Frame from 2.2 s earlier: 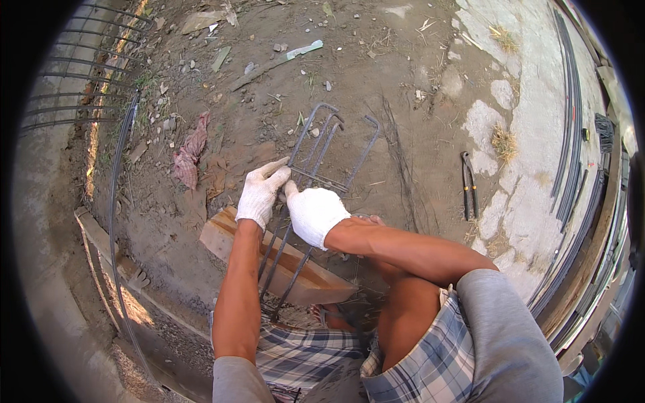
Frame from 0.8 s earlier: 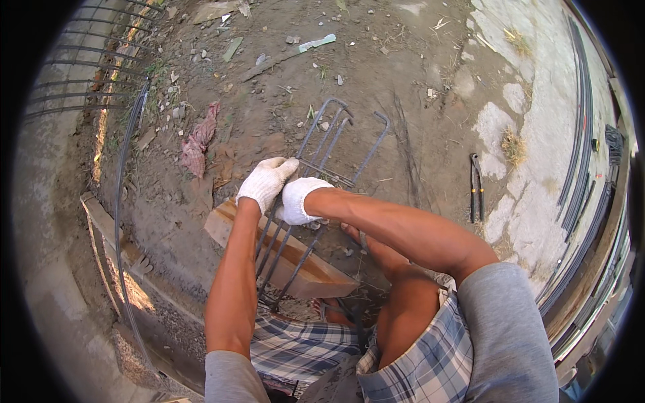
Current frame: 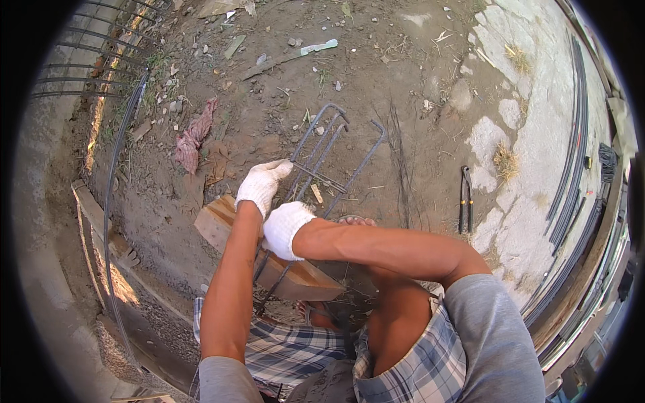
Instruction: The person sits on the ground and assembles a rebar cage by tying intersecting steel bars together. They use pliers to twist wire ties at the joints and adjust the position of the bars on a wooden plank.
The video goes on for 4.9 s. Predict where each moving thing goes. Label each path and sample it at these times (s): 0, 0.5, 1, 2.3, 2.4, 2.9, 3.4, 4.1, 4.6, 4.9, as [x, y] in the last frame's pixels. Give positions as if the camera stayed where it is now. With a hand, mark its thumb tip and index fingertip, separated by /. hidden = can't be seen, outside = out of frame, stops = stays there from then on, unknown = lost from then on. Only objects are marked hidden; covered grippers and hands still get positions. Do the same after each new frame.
long steel rebar cage: [274, 264] [251, 273] [251, 277] [249, 278] [246, 278] [251, 269] [248, 279] [252, 289] stops
black and yellow pliers: [466, 198] [466, 198] [466, 198] [466, 198] [466, 198] [466, 198] [471, 191] [228, 153] [243, 158] [251, 161]
thin tie wire: [288, 177] [289, 163] [290, 149] [292, 157] [292, 157] [293, 161] [293, 159] [306, 145] hidden hidden
left hand: [289, 162]/[289, 162] [293, 164]/[290, 158] [295, 163]/[293, 159] [292, 164]/[290, 159] [292, 165]/[291, 159] [289, 165]/[285, 157] [292, 165]/[287, 157] [307, 155]/[307, 149] [313, 154]/[314, 155] [312, 154]/[313, 151]
right hand: [269, 247]/[280, 237] [271, 166]/[275, 151] [277, 135]/[280, 136] [298, 162]/[291, 153] [292, 158]/[291, 150] [446, 153]/[461, 146] [467, 210]/[472, 200] [303, 92]/[263, 106] [305, 102]/[283, 110] [302, 104]/[296, 103]

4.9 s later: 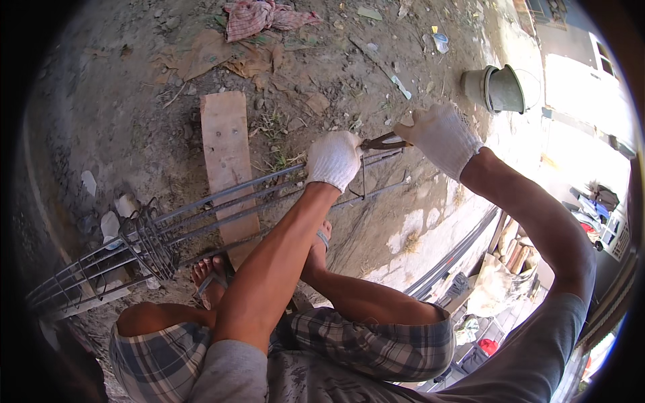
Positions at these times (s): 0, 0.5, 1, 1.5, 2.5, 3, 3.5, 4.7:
long steel rebar cage: [186, 229] [186, 230] [186, 230] [188, 229] [183, 225] [198, 222] stops
black and yellow pliers: [398, 141] [403, 149] [402, 155] [401, 152] [424, 194] [388, 228] [384, 230] hidden
left hand: [360, 152]/[355, 148] [359, 152]/[353, 150] [357, 152]/[355, 147] [357, 149]/[355, 143] [355, 153]/[351, 141] [320, 61]/[310, 50] outside [357, 281]/[364, 266]
right hand: [422, 138]/[411, 128] [416, 158]/[424, 151] [427, 173]/[420, 151] [415, 164]/[434, 169] [414, 210]/[412, 211] [370, 239]/[388, 232] [364, 236]/[376, 233] [494, 239]/[471, 233]

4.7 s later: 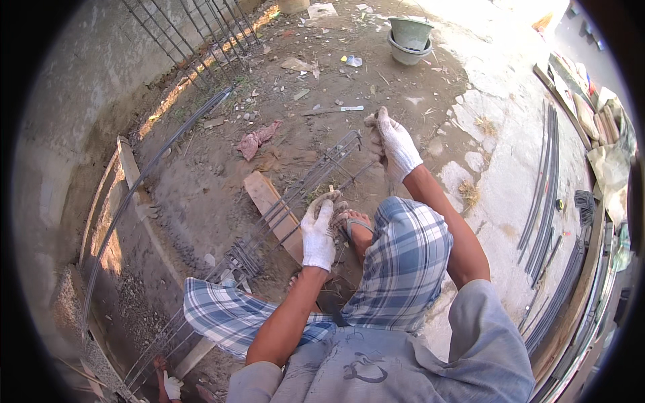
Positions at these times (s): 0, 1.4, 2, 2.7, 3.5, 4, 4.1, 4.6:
long steel rebar cage: [257, 242] [257, 242] [257, 242] [254, 249] [261, 253] stops
square steel stirrup: hidden hidden hidden [278, 228] [284, 221] [318, 185] stops
left hand: [328, 204]/[330, 196] [293, 254]/[288, 251] [251, 254]/[249, 259] [275, 249]/[277, 244] [271, 239]/[261, 232] [268, 238]/[258, 229] [268, 238]/[258, 229] [272, 241]/[263, 233]
right hand: [380, 108]/[367, 124] [339, 250]/[335, 251] [339, 252]/[338, 253] [290, 245]/[294, 246] [299, 236]/[300, 241] [332, 204]/[334, 205] [333, 202]/[336, 203] [319, 249]/[327, 230]

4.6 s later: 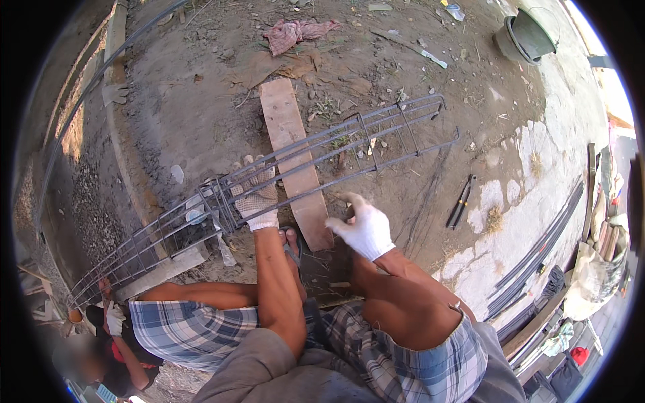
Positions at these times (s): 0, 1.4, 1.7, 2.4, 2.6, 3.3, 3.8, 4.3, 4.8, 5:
thick wooden plank: [296, 166] [296, 171] [295, 170] [278, 176] [271, 177] stops
square steel stirrup: hidden hidden hidden hidden hidden [237, 189] [242, 186] [264, 182] [276, 167] [306, 158]
left hand: [267, 172]/[258, 158] [251, 169]/[251, 153] [224, 182]/[226, 163] [231, 178]/[233, 164] [239, 176]/[243, 161] [265, 189]/[274, 179] [252, 185]/[265, 172] [258, 174]/[248, 159] [249, 172]/[242, 156] [242, 174]/[232, 160]
right hand: [333, 220]/[349, 196] [292, 221]/[323, 193] [293, 220]/[326, 189] [298, 237]/[322, 213] [272, 213]/[275, 203] [244, 196]/[258, 195] [250, 190]/[265, 191] [273, 194]/[278, 189] [296, 171]/[304, 168] [312, 170]/[320, 164]

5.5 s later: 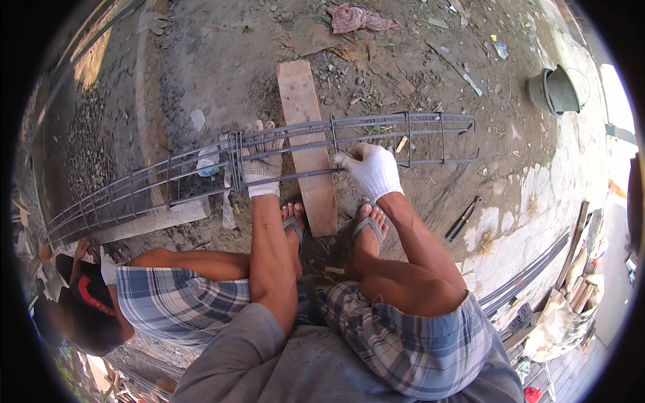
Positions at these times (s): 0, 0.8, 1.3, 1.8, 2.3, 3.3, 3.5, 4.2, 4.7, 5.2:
long steel rebar cage: [255, 158] [250, 155] [252, 158] [249, 150] [262, 150] [262, 150] [262, 150] [278, 154] stops
square steel stirrup: [408, 139] [408, 139] [408, 139] [408, 139] [408, 139] [398, 138] [396, 137] [391, 140] [391, 140] [386, 139]
thin tie wire: hidden hidden hidden hidden hidden [403, 194] [408, 198] [419, 139] [401, 111] [399, 111]
left hand: [260, 143]/[257, 125] [235, 145]/[240, 129] [232, 150]/[240, 134] [244, 158]/[255, 151] [342, 217]/[337, 206] [398, 139]/[385, 136] [390, 113]/[384, 103] [394, 114]/[382, 109] [393, 110]/[379, 107] [391, 107]/[382, 107]
right hand: [337, 164]/[350, 164] [303, 206]/[325, 178] [300, 210]/[320, 184] [312, 204]/[325, 200] [349, 232]/[348, 221] [408, 205]/[401, 200] [412, 202]/[407, 197] [417, 150]/[418, 144] [406, 122]/[403, 117] [404, 124]/[401, 119]

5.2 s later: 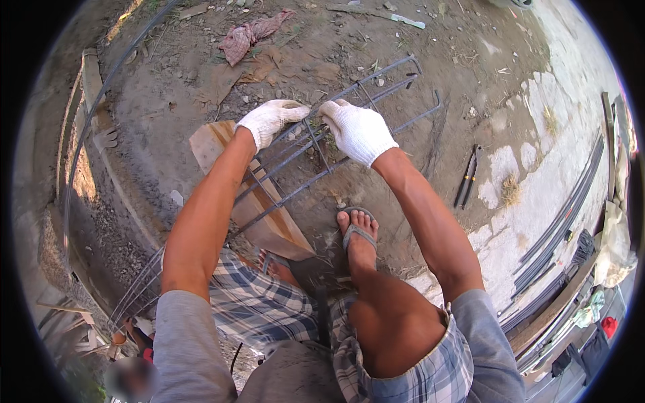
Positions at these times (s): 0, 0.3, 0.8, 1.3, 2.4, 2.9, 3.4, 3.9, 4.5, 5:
long steel rebar cage: [242, 201] [242, 205] [243, 206] [242, 205] [255, 206] [259, 204] stops
square steel stirrup: [317, 145] [316, 145] [316, 147] [317, 143] [326, 145] [329, 145] [329, 146] [331, 147] [330, 147] [333, 160]
thin tie wire: [316, 109] hidden hidden hidden [345, 85] [335, 96] [326, 106] [318, 115] [313, 107] hidden
left hand: [309, 109]/[309, 109] [307, 111]/[309, 114] [304, 113]/[307, 115] [298, 112]/[304, 114] [308, 114]/[311, 115] [314, 112]/[316, 112] [313, 114]/[318, 113] [314, 114]/[320, 115] [314, 114]/[320, 116] [312, 113]/[317, 120]
right hand: [328, 119]/[325, 114] [332, 124]/[330, 119] [333, 182]/[342, 175] [337, 174]/[341, 171] [356, 92]/[354, 88] [321, 97]/[322, 91] [321, 103]/[321, 101] [325, 125]/[325, 114] [314, 108]/[324, 107] [306, 118]/[314, 113]

